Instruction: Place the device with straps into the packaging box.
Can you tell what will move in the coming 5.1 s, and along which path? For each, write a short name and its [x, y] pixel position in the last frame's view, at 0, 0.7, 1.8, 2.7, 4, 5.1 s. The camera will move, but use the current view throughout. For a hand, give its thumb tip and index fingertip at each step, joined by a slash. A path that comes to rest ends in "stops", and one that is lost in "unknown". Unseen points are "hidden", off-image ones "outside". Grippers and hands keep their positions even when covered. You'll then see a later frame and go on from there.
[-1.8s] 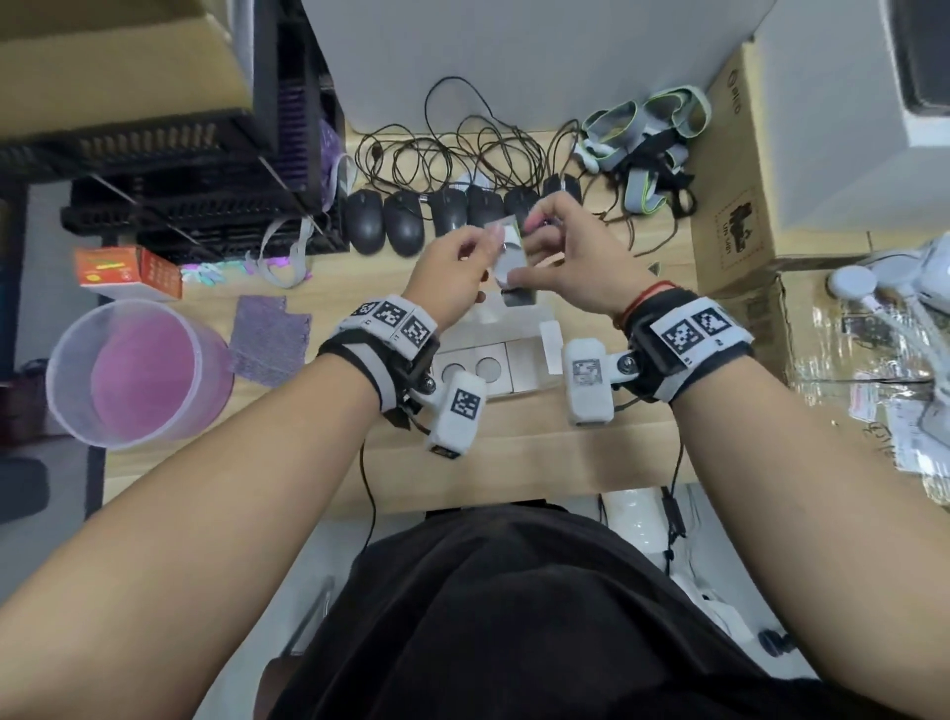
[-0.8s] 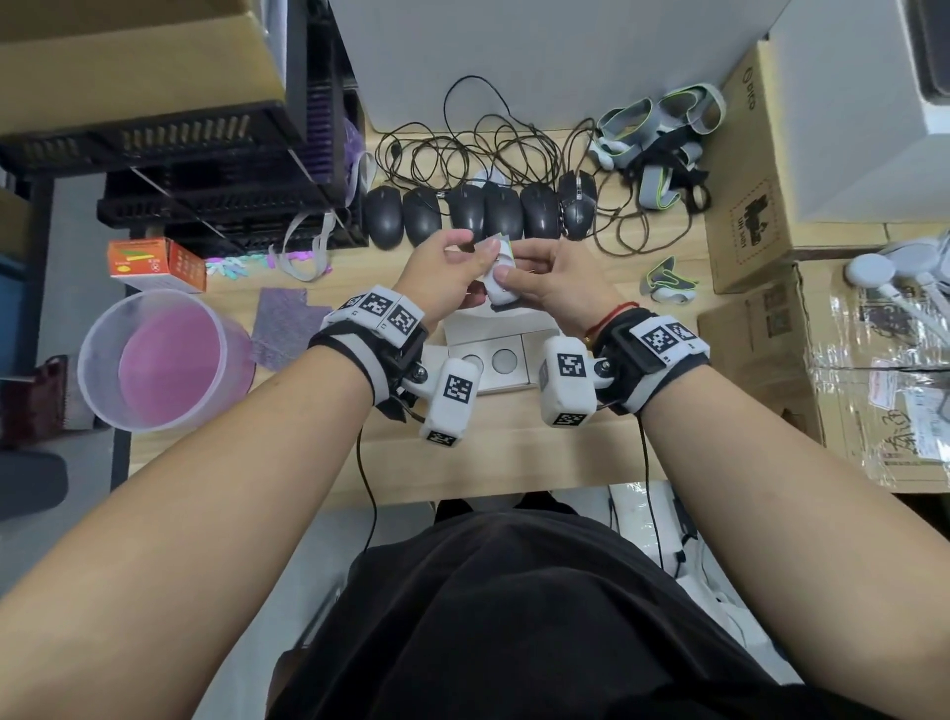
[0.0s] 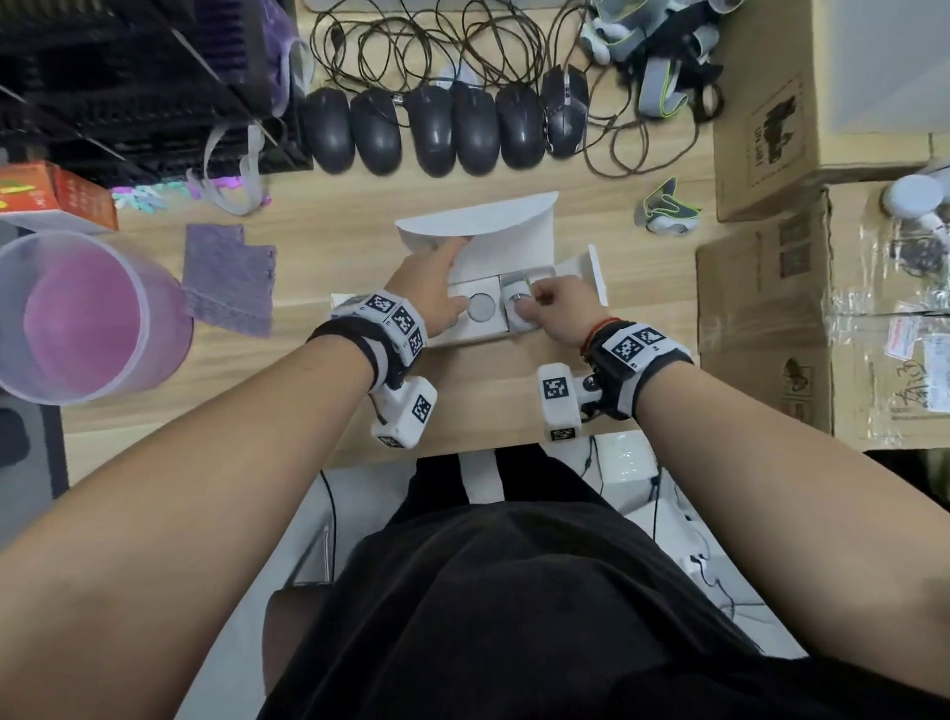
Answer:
white tracker with grey-green strap: [669, 211] [669, 211] [669, 211] [659, 203] [493, 189] [513, 168]
left hand: [467, 300]/[465, 236] [455, 332]/[478, 257] [493, 305]/[513, 277] [526, 280]/[533, 266] [511, 220]/[497, 181] [516, 209]/[475, 169]
right hand: [516, 305]/[541, 320] [530, 289]/[546, 299] [526, 297]/[540, 294] [657, 223]/[676, 195] [511, 198]/[512, 142] [515, 172]/[512, 179]

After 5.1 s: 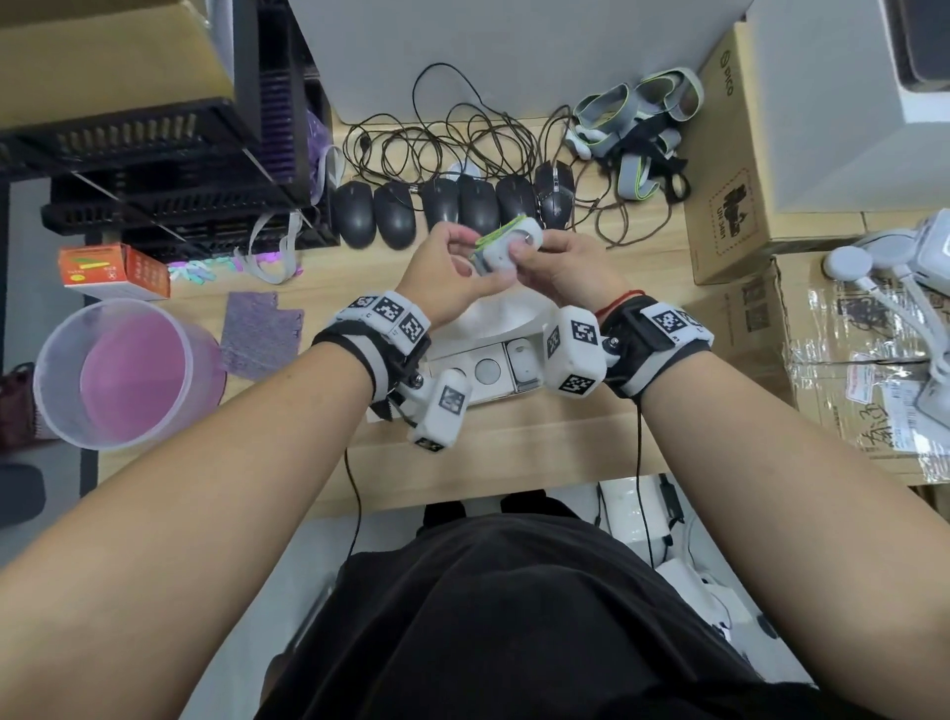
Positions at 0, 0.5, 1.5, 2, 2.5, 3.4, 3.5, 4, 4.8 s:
white tracker with grey-green strap: [508, 245] [523, 379] [544, 348] [542, 354] hidden hidden hidden hidden hidden
left hand: [511, 277]/[477, 246] [468, 359]/[484, 301] [461, 404]/[500, 316] [444, 384]/[523, 333] [458, 397]/[500, 324] [467, 404]/[489, 322] [466, 403]/[490, 322] [462, 397]/[508, 341] [361, 317]/[357, 326]
right hand: [509, 248]/[508, 253] [517, 386]/[526, 369] [545, 345]/[538, 331] [546, 338]/[534, 344] [525, 330]/[544, 310] [509, 356]/[530, 330] [508, 356]/[529, 330] [510, 356]/[535, 327] [501, 346]/[544, 296]

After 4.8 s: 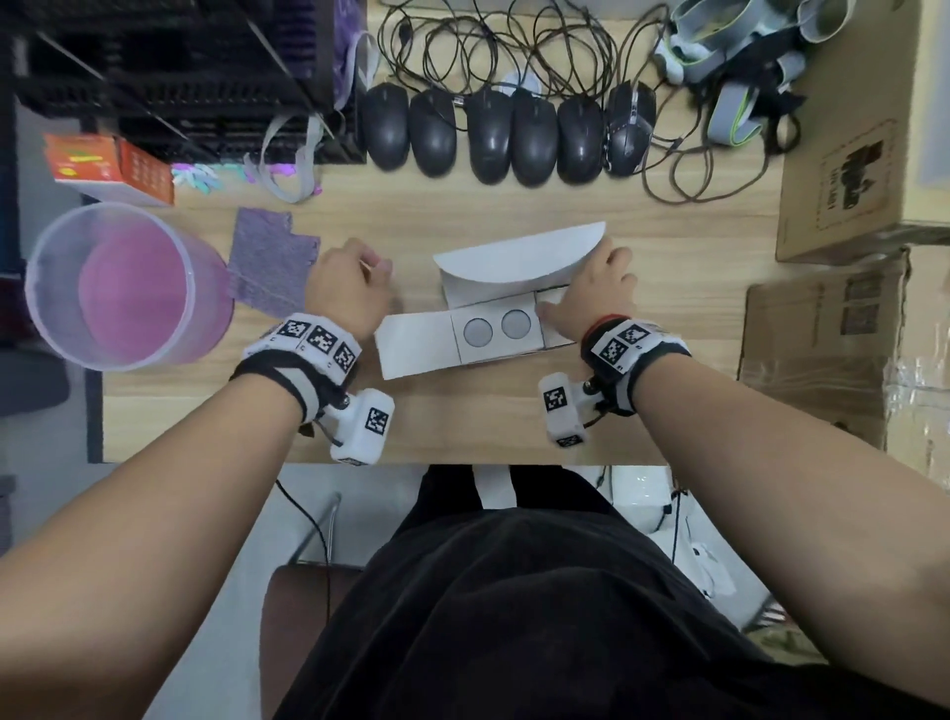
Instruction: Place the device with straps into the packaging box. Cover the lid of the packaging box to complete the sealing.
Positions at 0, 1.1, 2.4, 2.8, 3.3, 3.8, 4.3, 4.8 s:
left hand: [383, 258]/[377, 268] [530, 341]/[488, 294] [513, 370]/[469, 278] [495, 340]/[448, 279] [463, 330]/[446, 278] [484, 329]/[440, 282] [530, 331]/[454, 288] [519, 344]/[439, 280]
right hand: [537, 308]/[596, 254] [536, 313]/[590, 274] [543, 308]/[581, 272] [560, 314]/[557, 280] [548, 376]/[551, 291] [548, 294]/[562, 271] [526, 269]/[545, 243] [537, 287]/[538, 247]

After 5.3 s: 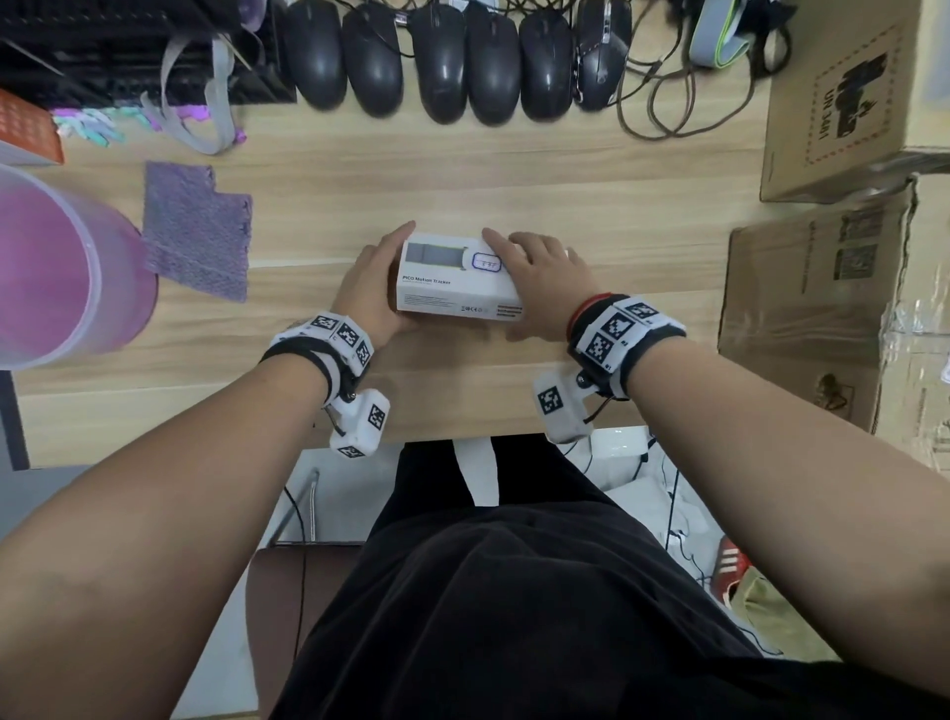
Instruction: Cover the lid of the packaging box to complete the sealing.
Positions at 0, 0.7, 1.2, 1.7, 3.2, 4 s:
white packaging box with flap lid: [463, 276] [475, 194] outside outside outside [506, 233]
left hand: [422, 322]/[408, 227] [406, 125]/[451, 188] outside/[435, 3] outside outside [444, 280]/[440, 204]
right hand: [506, 343]/[493, 235] [482, 281]/[474, 243] [429, 80]/[427, 71] outside outside [547, 243]/[568, 209]

